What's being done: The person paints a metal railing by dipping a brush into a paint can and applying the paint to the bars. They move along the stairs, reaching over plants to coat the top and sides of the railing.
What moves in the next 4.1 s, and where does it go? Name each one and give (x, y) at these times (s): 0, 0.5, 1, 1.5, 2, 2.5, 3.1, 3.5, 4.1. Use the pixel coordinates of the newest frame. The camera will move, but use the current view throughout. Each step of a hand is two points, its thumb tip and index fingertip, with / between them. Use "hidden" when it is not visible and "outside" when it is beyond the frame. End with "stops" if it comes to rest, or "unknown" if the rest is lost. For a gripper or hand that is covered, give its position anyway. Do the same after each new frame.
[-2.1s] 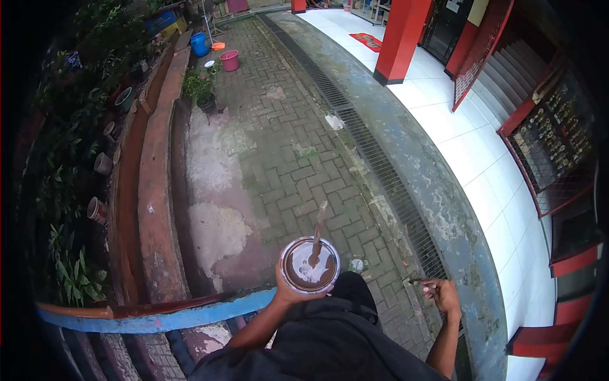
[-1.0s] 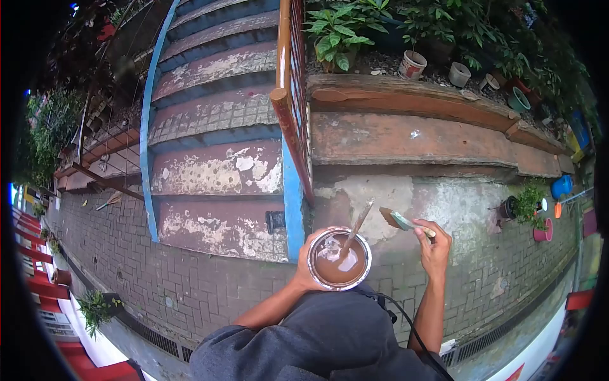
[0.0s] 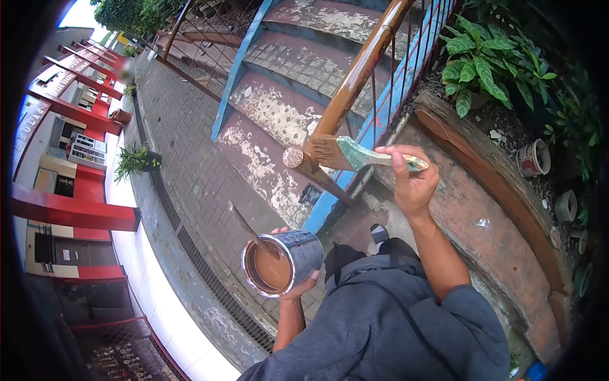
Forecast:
can of brown paint with stir stick: (282, 261) (298, 264) (305, 260) (309, 264) (303, 271) (309, 268) (303, 276) (309, 272) (311, 255)
paintbrush with green handle: (360, 155) (384, 126) (355, 181) (381, 121) (382, 115) (378, 118) outside (407, 18) (373, 132)
left hand: (319, 271)/(267, 234) (338, 268)/(276, 239) (345, 263)/(286, 233) (347, 267)/(289, 238) (340, 273)/(284, 247) (345, 272)/(294, 244) (339, 278)/(291, 256) (345, 275)/(306, 254) (346, 264)/(315, 243)
right hand: (392, 153)/(387, 150) (401, 146)/(406, 137) (372, 198)/(376, 190) (399, 133)/(403, 124) (394, 134)/(399, 128) (406, 119)/(401, 116) outside (404, 34)/(409, 30) (394, 134)/(396, 130)

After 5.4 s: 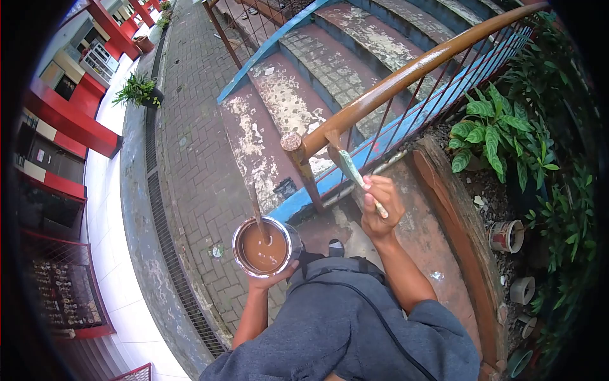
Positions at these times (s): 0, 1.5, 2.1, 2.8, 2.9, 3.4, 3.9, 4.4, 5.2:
can of brown paint with stir stick: (266, 247) hidden (270, 246) (273, 245) (272, 245) (272, 244) (261, 239) (248, 229) (327, 214)
paintbrush with green handle: (352, 171) (347, 164) (340, 153) (353, 168) (362, 163) (410, 145) (415, 117) (436, 126) (471, 103)
right hand: (365, 192)/(367, 186) (374, 167)/(373, 166) (362, 154)/(363, 153) (365, 185)/(371, 178) (372, 181)/(378, 172) (433, 175)/(434, 164) (427, 143)/(430, 136) (449, 156)/(450, 149) (483, 126)/(484, 122)

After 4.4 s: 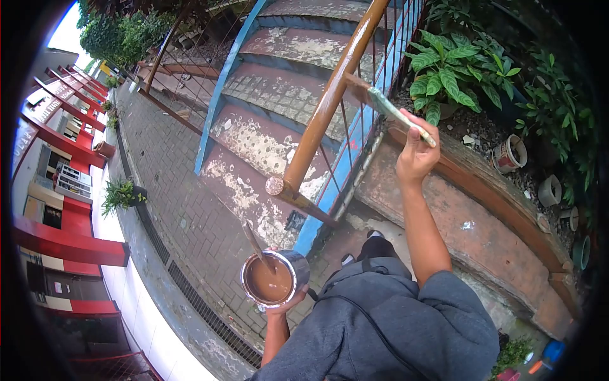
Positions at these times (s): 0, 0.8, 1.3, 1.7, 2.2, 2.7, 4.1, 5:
can of brown paint with stir stick: (275, 276) (334, 232) (355, 217) (350, 218) (350, 212) (358, 210) (355, 222) (357, 222)
paintbrush with green handle: (387, 107) (408, 66) (396, 79) (416, 36) (420, 54) (400, 66) (418, 21) outside
left hand: (308, 284)/(265, 252) (370, 237)/(312, 212) (387, 223)/(344, 197) (381, 225)/(343, 199) (382, 221)/(348, 197) (391, 218)/(359, 195) (385, 232)/(361, 213) (388, 230)/(363, 213)
right hand: (411, 127)/(410, 119) (429, 81)/(428, 76) (411, 89)/(412, 84) (430, 50)/(427, 47) (448, 66)/(441, 65) (424, 79)/(421, 84) (438, 36)/(434, 41) outside

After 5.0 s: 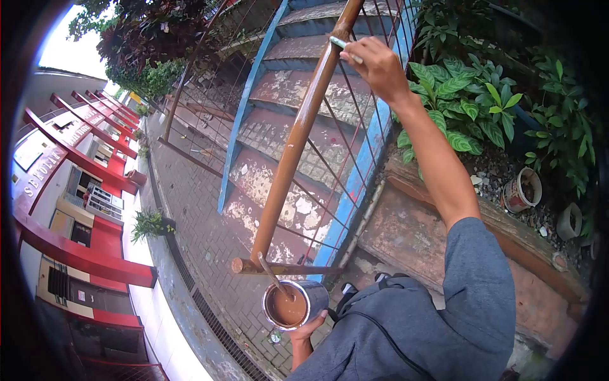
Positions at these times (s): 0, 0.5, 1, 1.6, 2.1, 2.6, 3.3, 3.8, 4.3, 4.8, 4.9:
can of brown paint with stir stick: (295, 304) (296, 296) (292, 297) (289, 297) (295, 280) stops
paintbrush with green handle: (343, 46) (326, 126) (359, 29) (355, 14) (336, 108) (358, 48) (372, 27) (394, 25) (374, 39) (387, 19) (374, 30)
left hand: (325, 312)/(303, 296) (322, 307)/(298, 287) (322, 305)/(297, 290) (318, 304)/(295, 291) (324, 293)/(299, 271) (319, 293)/(293, 276) (314, 294)/(286, 276) (318, 290)/(297, 272) (317, 291)/(290, 273) stops
right hand: (345, 54)/(352, 50) (347, 116)/(351, 112) (374, 18)/(378, 18) (365, 14)/(370, 11) (353, 106)/(355, 101) (381, 34)/(380, 34) (389, 26)/(394, 32) (428, 40)/(425, 47) (404, 50)/(404, 57) (414, 31)/(416, 39) (403, 40)/(404, 48)

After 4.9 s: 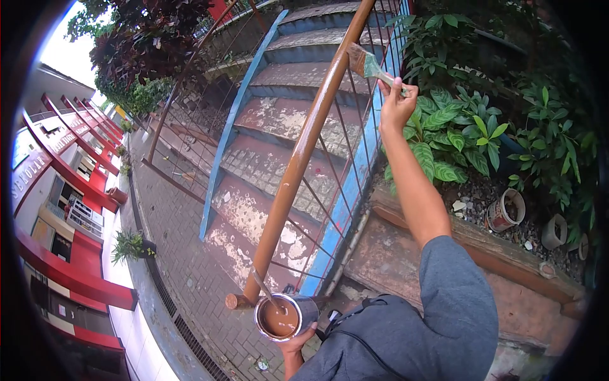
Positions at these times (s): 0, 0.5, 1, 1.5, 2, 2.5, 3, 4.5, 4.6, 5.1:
can of brown paint with stir stick: (286, 316) (292, 314) (306, 322) (281, 363) outside outside outside (128, 275) (127, 266) (141, 241)
paintbrush with green handle: (373, 68) (409, 171) (393, 224) (355, 246) (231, 350) (187, 378) outside (104, 255) (102, 244) (111, 217)
left hand: (313, 326)/(286, 309) (320, 325)/(292, 306) (335, 335)/(303, 309) (308, 365)/(273, 349) outside outside outside (134, 276)/(122, 271) (133, 269)/(122, 260) (145, 251)/(143, 232)
right hand: (400, 78)/(400, 86) (436, 187)/(431, 188) (418, 238)/(405, 236) (381, 248)/(367, 250) (238, 359)/(237, 347) (181, 376)/(185, 371) outside (103, 251)/(104, 249) (102, 240)/(103, 239) (112, 215)/(114, 215)

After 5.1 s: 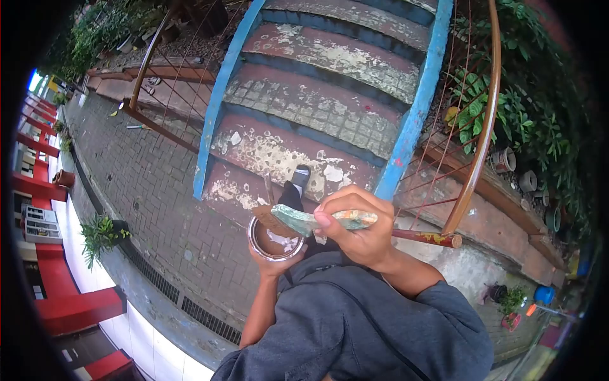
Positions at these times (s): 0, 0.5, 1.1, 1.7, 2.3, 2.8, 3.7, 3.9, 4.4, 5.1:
can of brown paint with stir stick: (276, 236) (298, 158) (300, 29) (369, 2) (448, 6) (507, 6) (513, 12) (505, 8) (498, 2) (496, 1)
paintbrush with green handle: (304, 221) (343, 112) outside outside (505, 2) hidden (518, 75) (518, 66) (513, 62) (509, 52)
left hand: (304, 249)/(268, 219) (313, 177)/(296, 141) (308, 41)/(302, 25) (376, 17)/outside (461, 20)/(457, 18) (513, 4)/(498, 5) (512, 18)/(513, 10) (507, 14)/(503, 4) (502, 8)/outside (500, 6)/outside
right hand: (315, 216)/(321, 211) (361, 114)/(363, 116) outside outside (521, 16)/(516, 15) unknown

